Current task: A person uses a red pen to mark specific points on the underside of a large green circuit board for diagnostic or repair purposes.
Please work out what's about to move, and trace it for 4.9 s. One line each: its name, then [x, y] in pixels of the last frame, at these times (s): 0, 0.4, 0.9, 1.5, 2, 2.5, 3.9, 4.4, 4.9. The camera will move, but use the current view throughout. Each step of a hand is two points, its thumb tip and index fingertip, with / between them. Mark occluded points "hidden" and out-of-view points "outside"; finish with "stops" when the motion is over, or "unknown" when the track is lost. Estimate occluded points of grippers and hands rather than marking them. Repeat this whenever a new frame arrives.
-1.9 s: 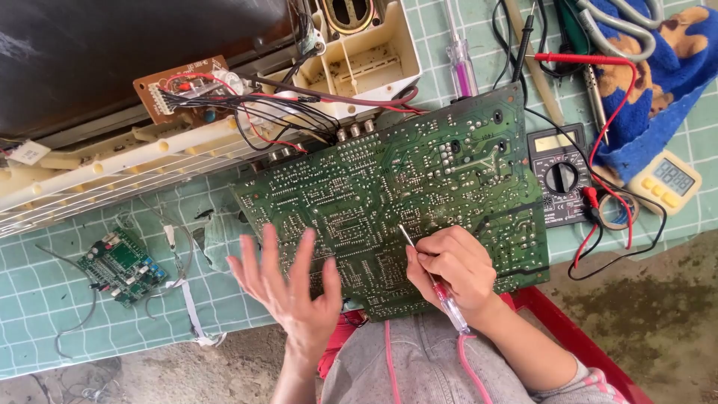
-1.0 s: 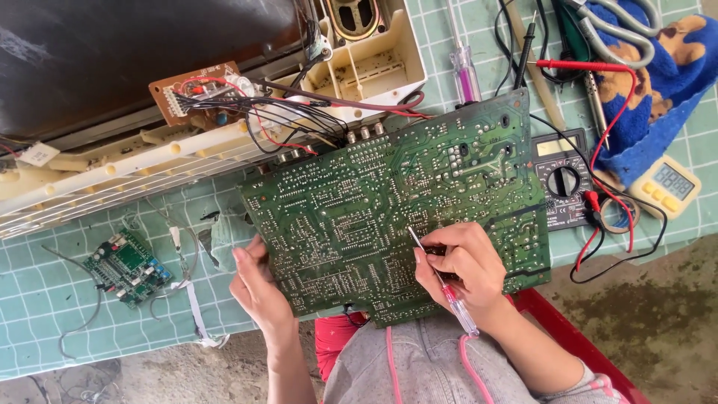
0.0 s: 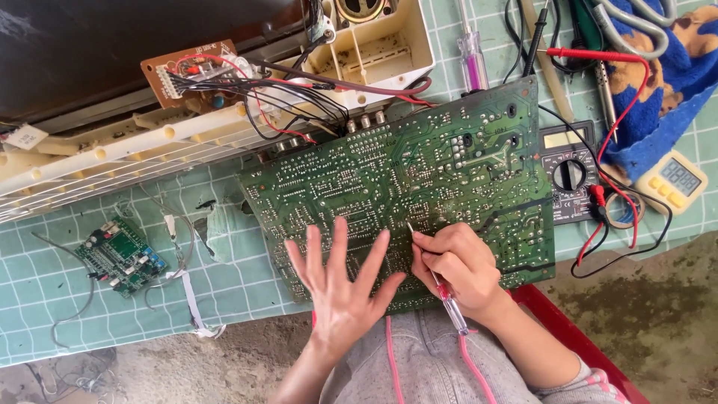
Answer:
small screwdriver with red and clear handle: [438, 282] [431, 280] [430, 281] [430, 282] [429, 288] [412, 287] stops
left hand: [407, 268]/[385, 232] [387, 264]/[381, 235] stops
right hand: [416, 246]/[432, 265] [414, 243]/[428, 258] [411, 248]/[424, 258] [407, 247]/[421, 257] [404, 253]/[417, 265] [400, 246]/[405, 269] [400, 245]/[406, 268] [398, 257]/[408, 259] [398, 258]/[410, 261]

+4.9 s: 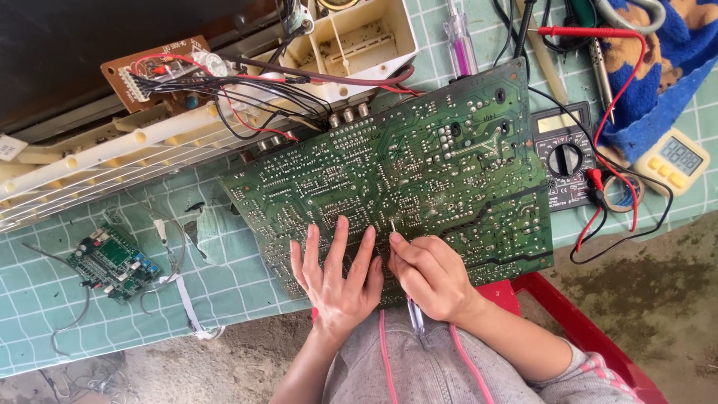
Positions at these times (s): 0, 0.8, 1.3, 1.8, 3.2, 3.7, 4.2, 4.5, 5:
small screwdriver with red and clear handle: [407, 285] [417, 285] [419, 283] [425, 283] [411, 283] [423, 283] [424, 280] [421, 280] [439, 274]
right hand: [389, 254]/[402, 257] [396, 250]/[404, 264] [398, 241]/[406, 264] [395, 240]/[407, 261] [395, 237]/[398, 259] [394, 237]/[404, 258] [396, 236]/[402, 258] [400, 234]/[404, 255] [406, 234]/[415, 251]

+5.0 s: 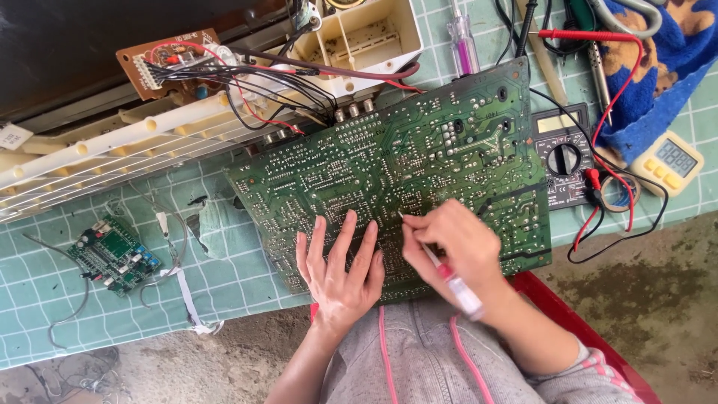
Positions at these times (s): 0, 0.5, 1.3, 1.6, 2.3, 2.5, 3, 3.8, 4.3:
small screwdriver with red and clear handle: [441, 267] [458, 234] [451, 207] [453, 211] [451, 208] [458, 238] [447, 258] [431, 271] [438, 264]
right hand: [408, 228]/[417, 245] [405, 222]/[421, 227] [407, 217]/[416, 214] [408, 216]/[419, 215] [399, 208]/[420, 222] [407, 219]/[423, 236] [401, 220]/[420, 244] stops

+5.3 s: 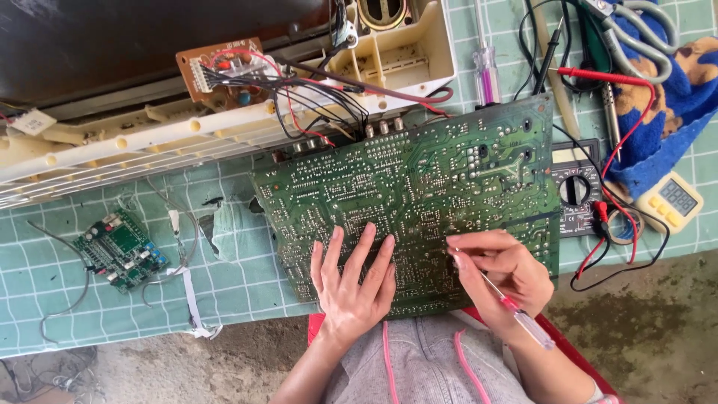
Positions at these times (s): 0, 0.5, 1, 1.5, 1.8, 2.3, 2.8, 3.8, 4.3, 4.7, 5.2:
small screwdriver with red and clear handle: [503, 299] [480, 289] [461, 276] [467, 274] stops
right hand: [459, 257]/[481, 275] [445, 247]/[458, 254] [425, 245]/[432, 248] [425, 236]/[432, 246] stops

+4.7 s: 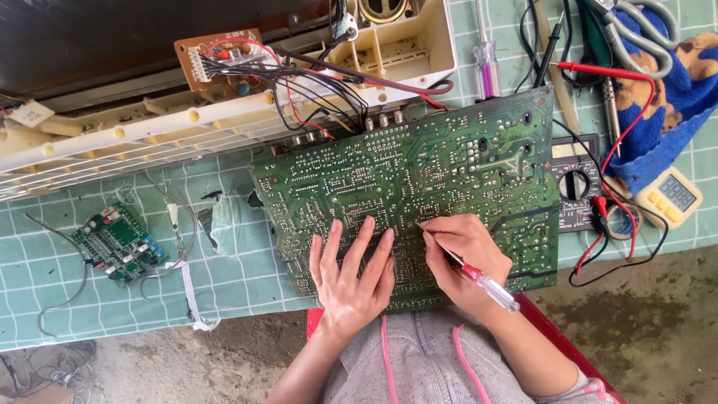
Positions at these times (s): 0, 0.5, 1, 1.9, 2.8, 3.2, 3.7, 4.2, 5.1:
small screwdriver with red and clear handle: [466, 267] [465, 266] [464, 266] [414, 287] [417, 287] [414, 286] [491, 253] [476, 248] [476, 248]
right hand: [423, 231]/[431, 241] [425, 228]/[433, 238] [423, 228]/[430, 238] [409, 240]/[410, 255] [411, 241]/[414, 259] [410, 240]/[412, 257] [439, 226]/[456, 232] [427, 223]/[443, 231] [432, 231]/[445, 232]

